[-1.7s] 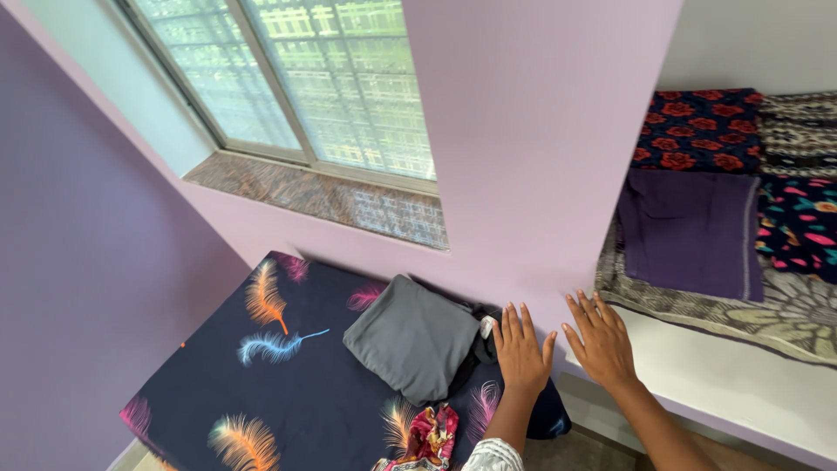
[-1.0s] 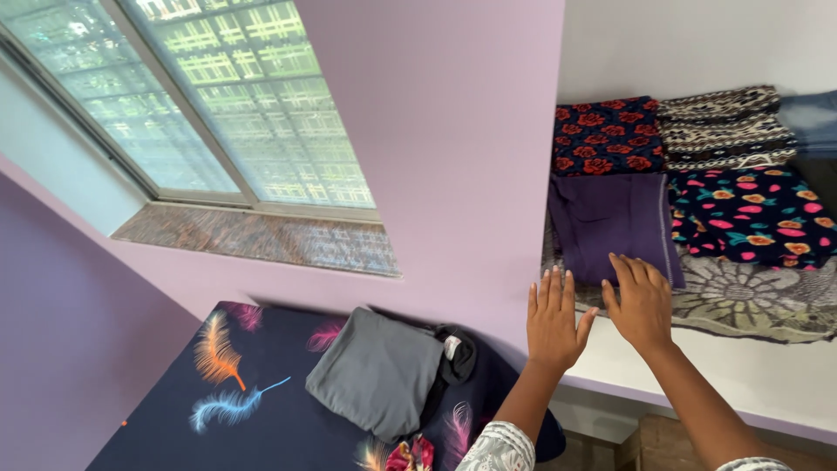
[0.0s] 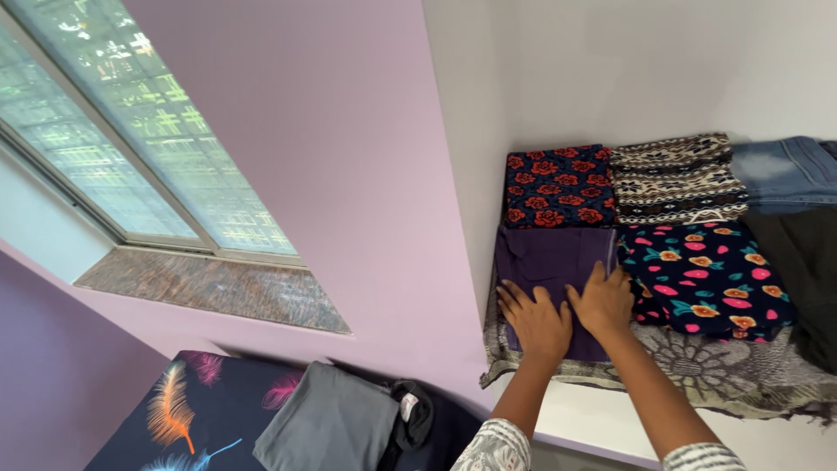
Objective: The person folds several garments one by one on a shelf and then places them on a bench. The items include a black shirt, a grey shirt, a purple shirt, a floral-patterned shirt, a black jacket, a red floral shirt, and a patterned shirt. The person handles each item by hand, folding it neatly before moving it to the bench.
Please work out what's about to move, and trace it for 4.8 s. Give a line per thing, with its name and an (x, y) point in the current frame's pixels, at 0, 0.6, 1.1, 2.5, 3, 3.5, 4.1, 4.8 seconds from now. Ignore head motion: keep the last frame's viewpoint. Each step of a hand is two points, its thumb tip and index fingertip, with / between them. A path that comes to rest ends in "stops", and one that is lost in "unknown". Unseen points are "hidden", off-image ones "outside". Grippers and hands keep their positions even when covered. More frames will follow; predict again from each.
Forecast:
folded purple garment: (556, 288) (556, 288) (558, 288) (553, 283) (554, 285) (563, 275) (578, 271) (564, 290)
left hand: (565, 305)/(539, 297) (564, 303)/(531, 285) (561, 303)/(534, 285) (562, 300)/(532, 280) (562, 300)/(532, 280) (555, 272)/(515, 253) (554, 255)/(492, 241) (530, 279)/(503, 244)
right hand: (566, 288)/(604, 262) (555, 283)/(591, 263) (570, 274)/(563, 246) (566, 271)/(577, 241) (563, 269)/(601, 237) (581, 250)/(616, 231) (603, 252)/(631, 229) (576, 266)/(630, 225)

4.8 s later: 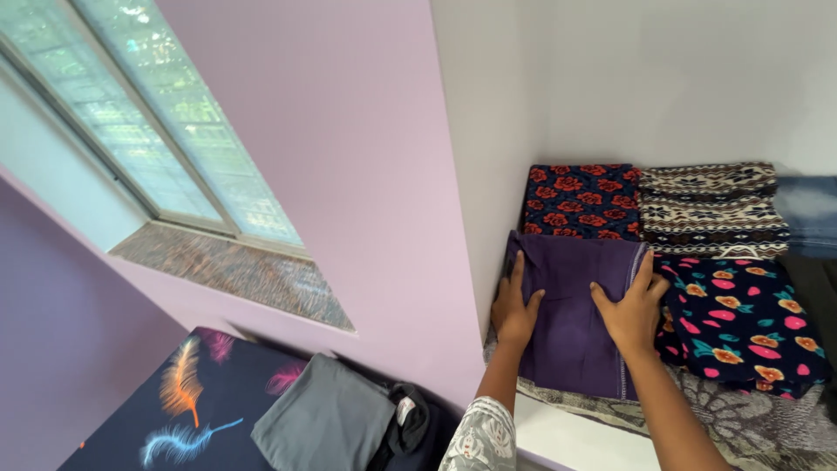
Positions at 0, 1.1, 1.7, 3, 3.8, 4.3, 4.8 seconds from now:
folded purple garment: (575, 311) (564, 363) (537, 430) outside outside outside outside
left hand: (542, 295)/(517, 257) (530, 342)/(519, 314) (500, 395)/(496, 372) outside outside outside outside
right hand: (592, 287)/(654, 251) (583, 340)/(611, 304) (561, 403)/(615, 374) outside/(362, 437) outside/(243, 452) outside/(257, 452) outside/(263, 445)

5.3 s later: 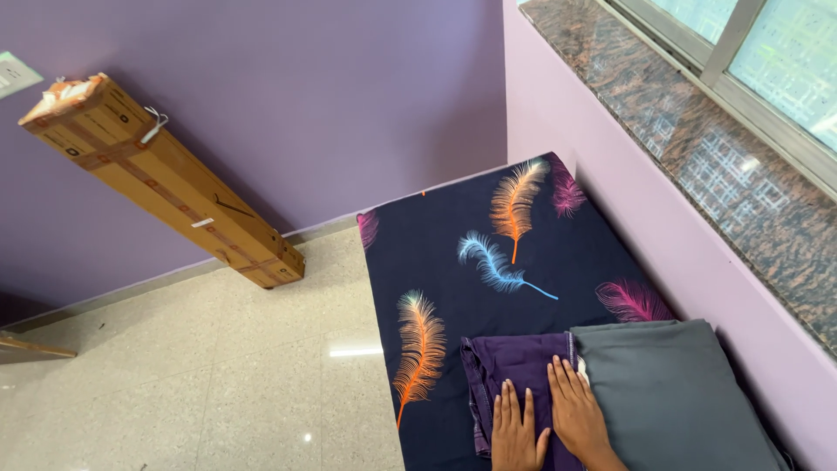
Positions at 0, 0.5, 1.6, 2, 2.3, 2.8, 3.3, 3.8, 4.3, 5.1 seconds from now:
left hand: (550, 431)/(525, 391) (552, 435)/(529, 393) (572, 470)/(545, 421) outside/(635, 453) outside outside outside unknown
right hand: (556, 398)/(553, 365) (545, 423)/(557, 388) outside/(632, 442) outside outside outside outside unknown

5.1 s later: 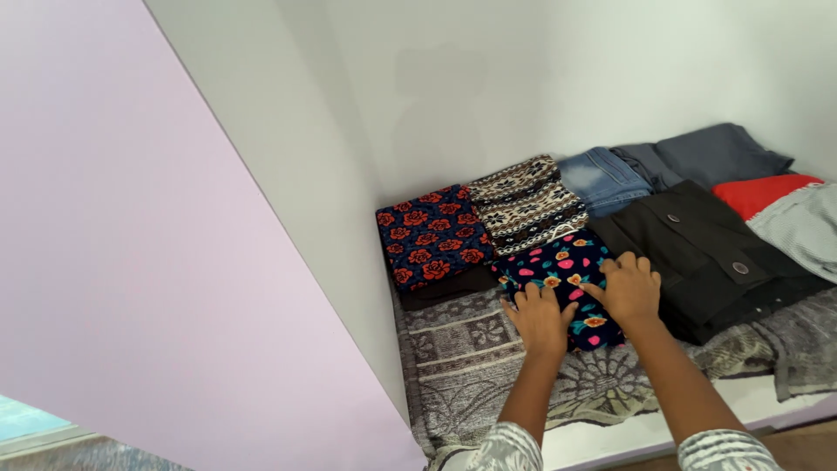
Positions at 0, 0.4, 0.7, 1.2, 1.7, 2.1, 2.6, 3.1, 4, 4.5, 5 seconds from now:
folded navy garment with pink and orange flowers: (565, 290) (565, 290) (565, 290) (575, 291) (584, 288) (588, 294) (581, 310) (577, 321) (562, 402) (564, 405) (583, 446)
left hand: (576, 311)/(550, 302) (580, 299)/(533, 268) (575, 298)/(530, 266) (568, 287)/(492, 278) (573, 294)/(511, 260) (543, 289)/(534, 267) (572, 316)/(505, 294) (560, 328)/(513, 297) (529, 411)/(492, 366) (529, 414)/(494, 371) (541, 465)/(506, 415)
right hand: (585, 291)/(607, 273) (586, 284)/(619, 262) (580, 280)/(614, 258) (577, 276)/(618, 275) (593, 276)/(610, 261) (600, 268)/(609, 250) (591, 295)/(601, 255) (588, 307)/(598, 248) (576, 397)/(600, 339) (579, 402)/(602, 346) (595, 439)/(612, 371)

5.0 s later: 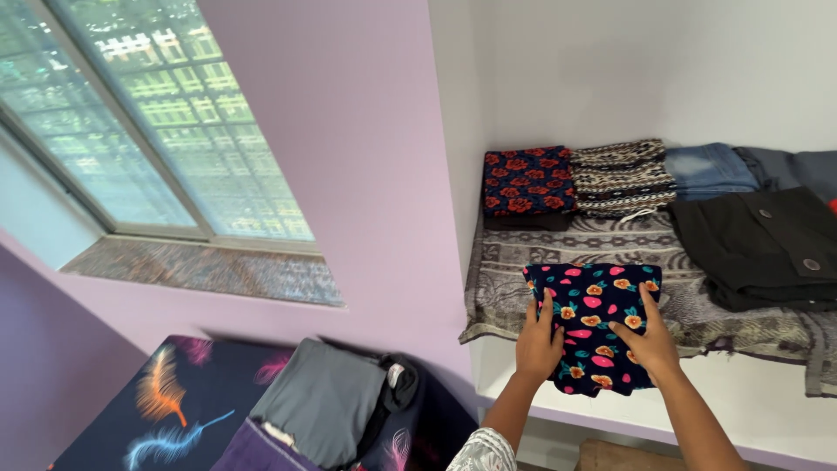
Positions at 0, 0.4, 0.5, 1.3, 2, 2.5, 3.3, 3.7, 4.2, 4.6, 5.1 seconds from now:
folded navy garment with pink and orange flowers: (598, 327) (572, 345) (561, 350) (424, 399) (286, 463) outside outside stops
left hand: (560, 328)/(544, 288) (536, 355)/(520, 314) (522, 362)/(506, 321) (396, 425)/(369, 393) outside outside outside/(249, 468) outside/(249, 465) outside/(241, 470) outside/(244, 465) (282, 450)/(262, 435)
right hand: (609, 325)/(640, 284) (585, 349)/(616, 304) (572, 353)/(600, 309) (440, 394)/(448, 344) (302, 449)/(297, 399) (287, 468)/(280, 422) outside/(250, 447) outside/(254, 447) outside/(256, 453) outside/(269, 441) (292, 447)/(286, 413)

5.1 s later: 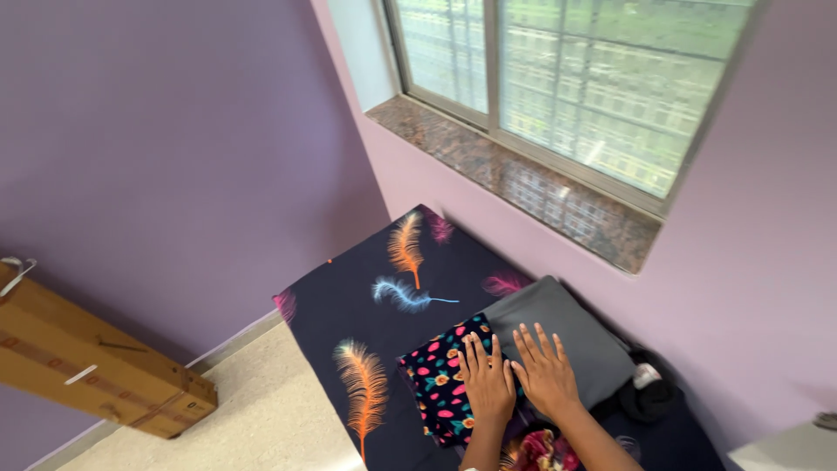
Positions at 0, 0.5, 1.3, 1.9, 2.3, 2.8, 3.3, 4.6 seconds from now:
left hand: (506, 361)/(492, 336) (600, 367)/(583, 335) outside outside outside outside outside outside
right hand: (513, 364)/(517, 330) (605, 370)/(617, 334) outside outside outside outside outside outside

